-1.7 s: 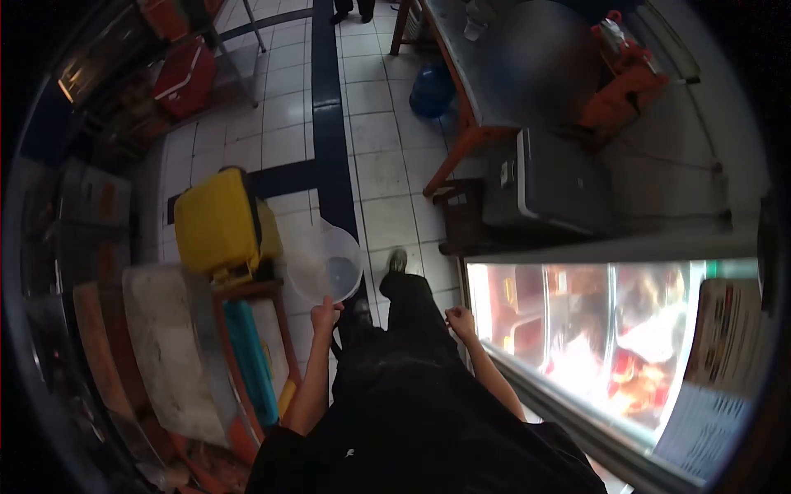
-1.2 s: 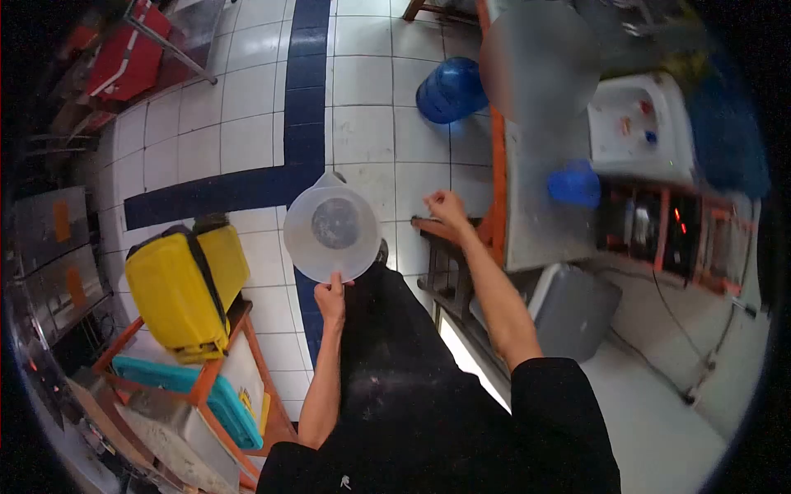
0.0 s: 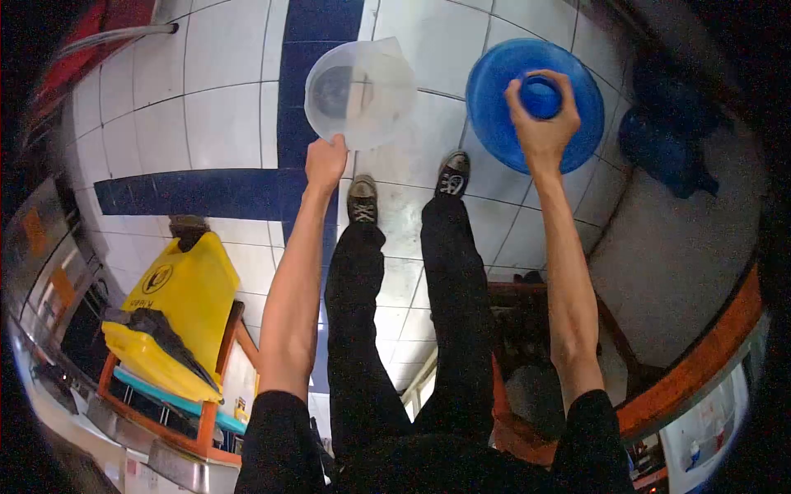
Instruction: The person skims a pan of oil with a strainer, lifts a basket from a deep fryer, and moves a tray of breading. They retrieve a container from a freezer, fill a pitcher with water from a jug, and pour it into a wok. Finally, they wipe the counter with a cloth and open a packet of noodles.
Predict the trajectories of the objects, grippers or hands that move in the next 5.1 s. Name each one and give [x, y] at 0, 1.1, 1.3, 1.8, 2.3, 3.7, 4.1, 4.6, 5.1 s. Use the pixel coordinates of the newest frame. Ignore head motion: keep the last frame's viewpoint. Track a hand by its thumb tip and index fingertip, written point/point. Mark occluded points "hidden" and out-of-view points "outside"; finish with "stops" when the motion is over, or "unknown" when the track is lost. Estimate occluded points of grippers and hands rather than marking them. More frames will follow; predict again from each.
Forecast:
large blue water jug: [535, 106] [493, 123] [486, 124] [494, 146] [504, 159] [512, 177] stops
left hand: [336, 132]/[330, 144] [547, 168]/[531, 129] [518, 172]/[512, 147] [436, 136]/[438, 131] [397, 126]/[398, 125] [389, 118]/[405, 122] stops
right hand: [514, 80]/[536, 74] [564, 157]/[561, 151] [550, 156]/[546, 149] [560, 201]/[559, 192] [571, 226]/[573, 214] [581, 266]/[582, 253] [584, 263]/[586, 253] stops

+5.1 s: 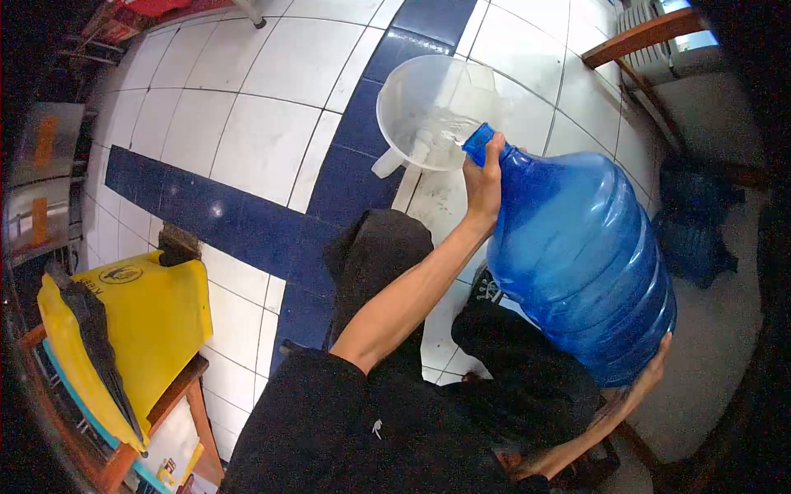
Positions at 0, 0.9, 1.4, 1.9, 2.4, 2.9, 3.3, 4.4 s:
translucent plastic pitcher: [438, 114] [438, 114] [438, 114] [438, 114] [445, 114] [343, 72] hidden hidden
large blue water jug: [581, 259] [570, 261] [530, 243] [615, 260] [613, 256] [613, 256] hidden hidden
left hand: [496, 132]/[508, 149] [499, 132]/[514, 150] [577, 150]/[565, 142] [695, 304]/[705, 265] [431, 109]/[391, 104] [238, 104]/[249, 141] unknown
right hand: [668, 331]/[659, 330] [660, 330]/[647, 329] [595, 293]/[584, 289] [576, 348]/[562, 348] [594, 398]/[580, 406] [617, 361]/[617, 375] unknown

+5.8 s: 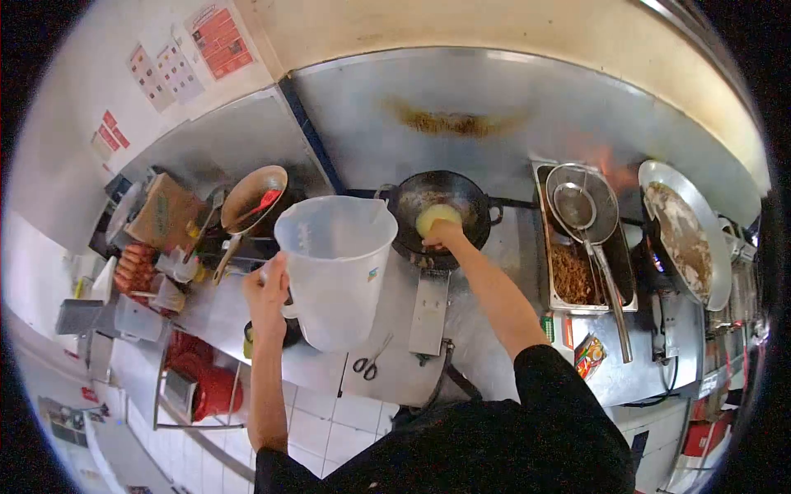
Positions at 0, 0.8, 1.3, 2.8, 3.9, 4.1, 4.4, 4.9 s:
translucent plastic pitcher: [336, 269] [343, 241] [365, 246] [362, 250] [368, 272] [339, 269] [215, 293] [187, 307]
metal fork: hidden [447, 230] [458, 217] hidden [470, 261] [476, 255] [489, 258] [494, 324]
left hand: [276, 251]/[280, 278] [348, 182]/[329, 200] [376, 186]/[358, 202] [384, 185]/[364, 200] [321, 256]/[329, 276] [276, 275]/[291, 296] [170, 336]/[169, 329] [162, 319]/[167, 317]
right hand: [426, 232]/[435, 230] [459, 226]/[461, 210] [468, 219]/[473, 202] [483, 218]/[485, 207] [478, 281]/[482, 282] [482, 280]/[485, 282] [487, 293]/[484, 298] [496, 340]/[496, 343]

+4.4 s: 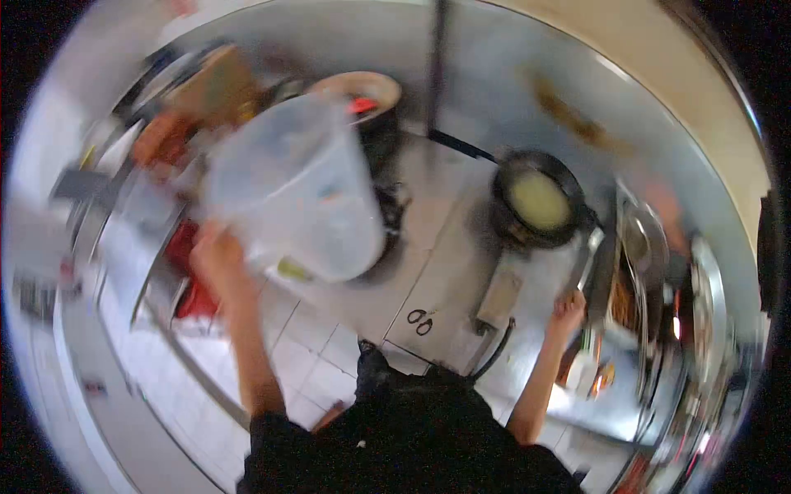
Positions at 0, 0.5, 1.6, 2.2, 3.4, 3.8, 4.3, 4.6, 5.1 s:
translucent plastic pitcher: [300, 188] [224, 194] [236, 184] stops
metal fork: [588, 262] [548, 319] stops
empty black wok: [386, 228] [386, 228] [386, 228] [386, 228] [356, 227] [348, 230] [343, 237] [331, 194] [303, 83]
left hand: [222, 230]/[221, 219] [190, 202]/[195, 201] [491, 331]/[481, 335] [476, 323]/[481, 334] [298, 245]/[296, 251] [291, 240]/[295, 243] [270, 205]/[270, 223] [240, 159]/[253, 178] [263, 98]/[256, 99]
right hand: [577, 291]/[574, 295] [546, 335]/[543, 337] [513, 348]/[514, 349] [505, 343]/[505, 342] [398, 199]/[404, 203] [406, 197]/[411, 204] [432, 229]/[434, 235] [440, 174]/[436, 185] [326, 70]/[323, 76]

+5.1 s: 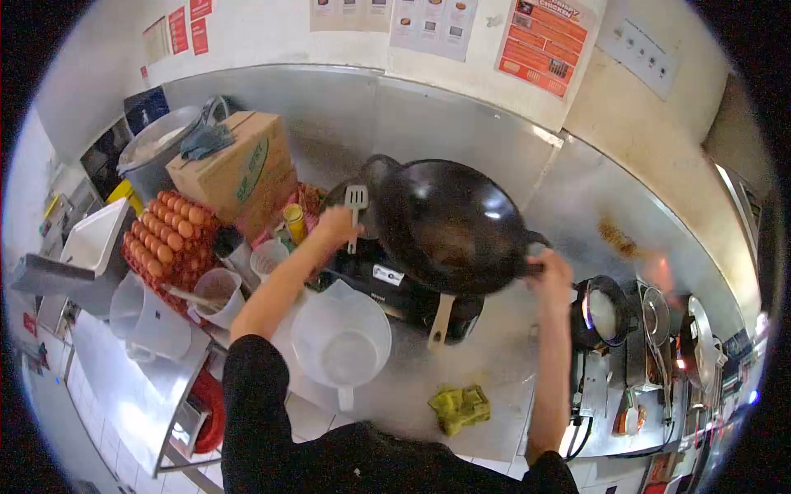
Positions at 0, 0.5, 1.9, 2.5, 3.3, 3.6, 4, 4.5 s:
metal fork: [607, 391] [607, 391] [607, 391] [607, 391] [607, 391] [610, 385] [641, 398] [644, 452]
empty black wok: [450, 226] [370, 195] [504, 270] hidden hidden hidden hidden hidden
slotted metal spatula: [355, 220] [288, 205] [489, 294] hidden hidden hidden hidden hidden
yellow-green cloth: [460, 408] [460, 408] [515, 410] [529, 300] [534, 433] [571, 456] [601, 427] [610, 349]
black-handled scissors: hidden hidden [545, 463] outside [612, 397] [619, 402] [630, 411] [639, 470]
left hand: [361, 223]/[344, 219] [273, 221]/[269, 223] [529, 393]/[534, 379] [533, 305]/[532, 295] [536, 442]/[542, 434] [576, 455]/[573, 451] [597, 433]/[604, 418] [611, 353]/[613, 347]
right hand: [546, 250]/[534, 253] [405, 210]/[400, 214] [553, 456]/[558, 455] outside [617, 406]/[619, 406] [605, 402]/[609, 399] [641, 410]/[641, 409] [641, 466]/[640, 467]

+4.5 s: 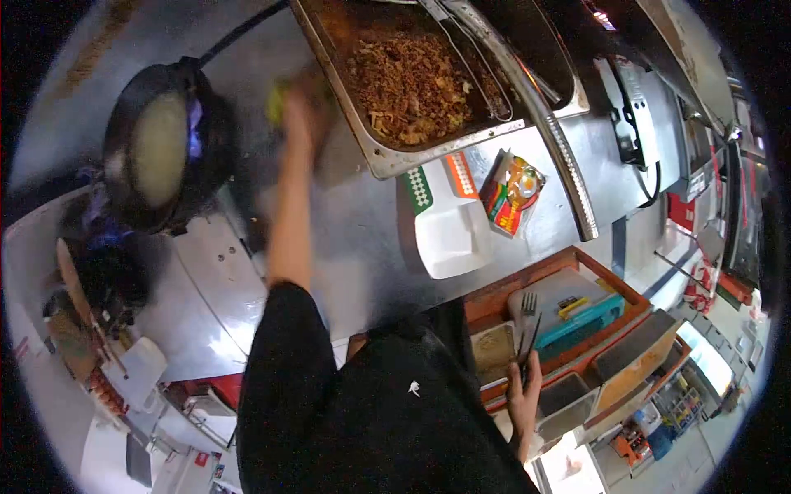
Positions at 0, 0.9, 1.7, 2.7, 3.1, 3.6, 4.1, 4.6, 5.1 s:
metal fork: [525, 326] [592, 296] [639, 282] [692, 256] [697, 253] [714, 230] [671, 266] [408, 433] [243, 422]
yellow-green cloth: [294, 104] [331, 212] [558, 214] [646, 176] [638, 138] [662, 190] [431, 280] [193, 407] [175, 327]
black-handled scissors: [530, 352] [586, 313] [629, 297] [684, 271] [693, 260] [704, 246] [676, 267] [452, 431] [269, 421]
left hand: [319, 98]/[317, 80] [377, 255]/[363, 232] [597, 234]/[606, 227] [683, 153]/[685, 150] [679, 146]/[681, 136] [689, 198]/[692, 190] [486, 374]/[491, 347] unknown
right hand: [513, 366]/[530, 348] [574, 320]/[574, 324] [619, 299]/[618, 301] [680, 268]/[679, 269] [690, 262]/[687, 262] [702, 243]/[702, 243] [670, 276]/[671, 277] [451, 436]/[453, 432] [268, 426]/[258, 421]

